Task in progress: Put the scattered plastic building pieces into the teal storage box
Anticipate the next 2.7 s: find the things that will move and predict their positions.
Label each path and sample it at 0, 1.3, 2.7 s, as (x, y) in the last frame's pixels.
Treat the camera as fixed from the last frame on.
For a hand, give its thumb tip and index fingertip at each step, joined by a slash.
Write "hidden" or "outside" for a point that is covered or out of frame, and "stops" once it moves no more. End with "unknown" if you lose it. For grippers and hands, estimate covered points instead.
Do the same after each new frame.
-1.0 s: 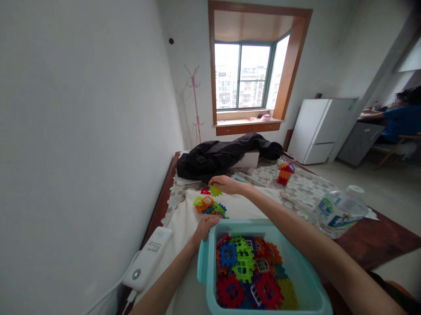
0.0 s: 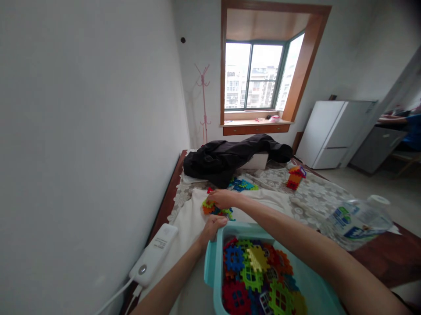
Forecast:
orange building piece: (208, 208) (208, 208) (217, 205)

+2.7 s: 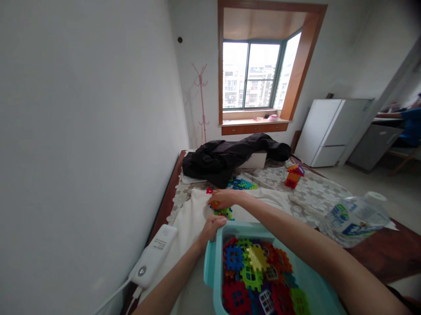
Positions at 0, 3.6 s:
teal storage box: (264, 272) (259, 253)
right hand: (217, 207)/(208, 205) (239, 183)/(233, 176)

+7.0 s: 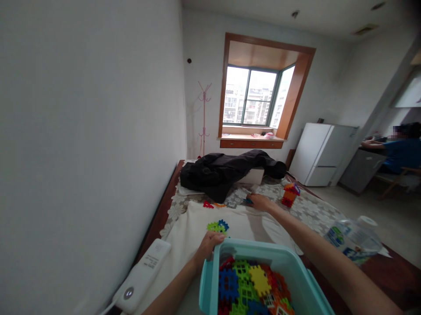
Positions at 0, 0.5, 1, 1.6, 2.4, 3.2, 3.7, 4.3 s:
teal storage box: (261, 282) (260, 281) (260, 281) (260, 281) (262, 284) (271, 291) (269, 293) (266, 292)
red triangular building piece: (208, 205) (208, 205) (208, 205) (208, 205) (225, 199) hidden hidden hidden
bunch of blue and green building pieces: (249, 200) (253, 195) (249, 211) (253, 233) (253, 233) hidden hidden hidden
right hand: (250, 205)/(248, 201) (255, 199)/(252, 195) (251, 214)/(241, 207) (218, 215)/(210, 203) (229, 197)/(223, 198) (231, 258)/(217, 245) (239, 245)/(226, 238) (220, 233)/(209, 224)

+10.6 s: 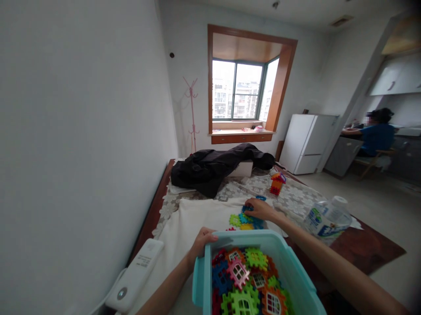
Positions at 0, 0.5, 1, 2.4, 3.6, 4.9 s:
teal storage box: hidden (252, 278) hidden (249, 269) hidden (249, 267)
blue building piece: (248, 209) (257, 215) (257, 206) (249, 255) stops
right hand: (245, 213)/(245, 207) (256, 220)/(252, 213) (257, 215)/(257, 208) (220, 201)/(216, 200) (242, 226)/(237, 211) (246, 221)/(247, 216)

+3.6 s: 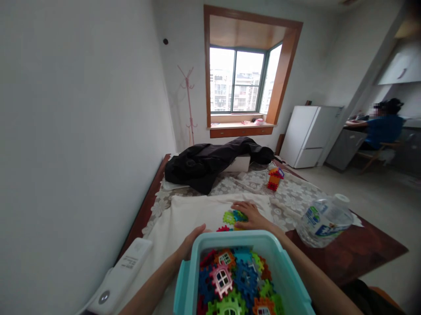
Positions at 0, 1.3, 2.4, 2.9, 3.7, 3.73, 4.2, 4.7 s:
teal storage box: hidden (239, 271) (238, 274) (239, 277) (241, 282) (240, 282) (240, 279) (240, 276)
bunch of blue, green and yellow building pieces: (237, 216) (241, 214) (251, 213) (245, 213) (250, 244) (247, 250) (234, 257) (234, 257)
right hand: (236, 224)/(232, 208) (241, 218)/(241, 213) (248, 219)/(250, 213) (245, 220)/(246, 213) (261, 277)/(246, 240) (262, 281)/(245, 242) (234, 224)/(234, 214) (229, 223)/(225, 216)

